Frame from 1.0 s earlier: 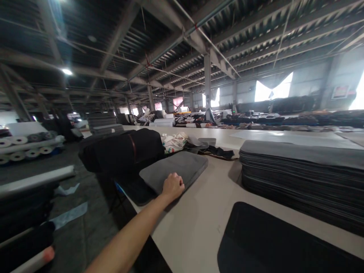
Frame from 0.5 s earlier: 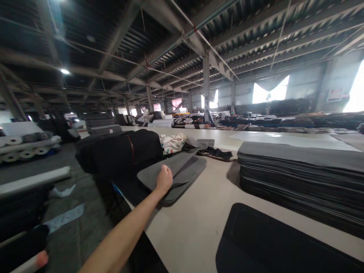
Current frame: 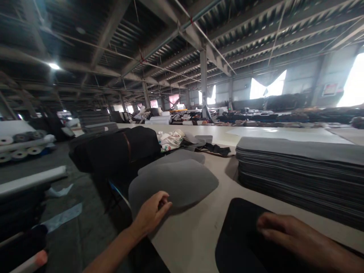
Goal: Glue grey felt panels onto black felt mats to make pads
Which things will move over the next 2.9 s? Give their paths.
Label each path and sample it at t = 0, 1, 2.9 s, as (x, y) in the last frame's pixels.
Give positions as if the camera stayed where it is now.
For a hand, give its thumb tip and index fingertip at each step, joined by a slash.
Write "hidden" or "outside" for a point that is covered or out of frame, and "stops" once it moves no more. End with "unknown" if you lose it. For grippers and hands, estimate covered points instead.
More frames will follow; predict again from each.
grey felt panel: (173, 184) (176, 193) outside
left hand: (168, 200)/(167, 198) (149, 202)/(140, 202) (235, 220)/(230, 208)
right hand: (262, 231)/(264, 238) (203, 174)/(207, 170) outside

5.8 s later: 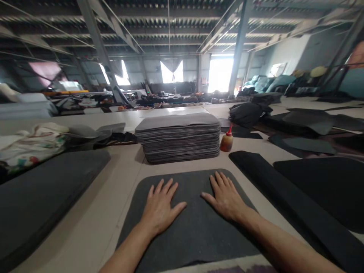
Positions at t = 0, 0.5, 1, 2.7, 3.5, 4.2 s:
grey felt panel: (192, 216) (192, 216) (192, 216) (174, 92) (180, 116) (180, 117)
left hand: (184, 202)/(178, 184) (171, 191)/(160, 180) (201, 238)/(195, 208) (102, 113)/(107, 120) (146, 130)/(146, 126) (126, 153)/(137, 140)
right hand: (202, 194)/(211, 176) (223, 189)/(234, 176) (201, 233)/(202, 205) (224, 105)/(219, 109) (215, 122)/(205, 122) (236, 136)/(227, 127)

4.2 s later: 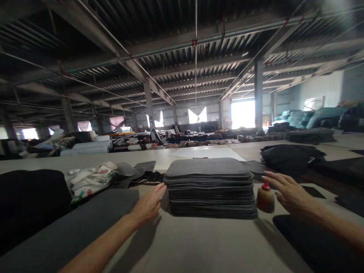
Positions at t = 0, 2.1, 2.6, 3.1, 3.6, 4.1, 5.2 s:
right hand: (277, 193)/(261, 179) outside outside outside outside outside (276, 211)/(278, 202)

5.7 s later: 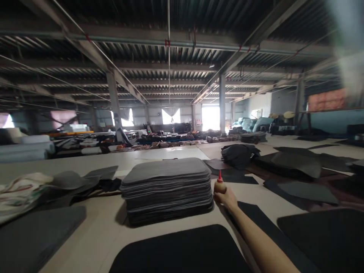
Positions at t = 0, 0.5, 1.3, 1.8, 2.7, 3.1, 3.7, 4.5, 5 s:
glue bottle with red nozzle: (220, 187) (209, 222) outside outside outside (136, 248) (194, 223) (246, 223) outside
right hand: (216, 189)/(220, 189) (213, 237)/(209, 214) outside outside outside (136, 235)/(139, 233) (189, 211)/(192, 211) (241, 212)/(243, 212) (274, 256)/(278, 260)

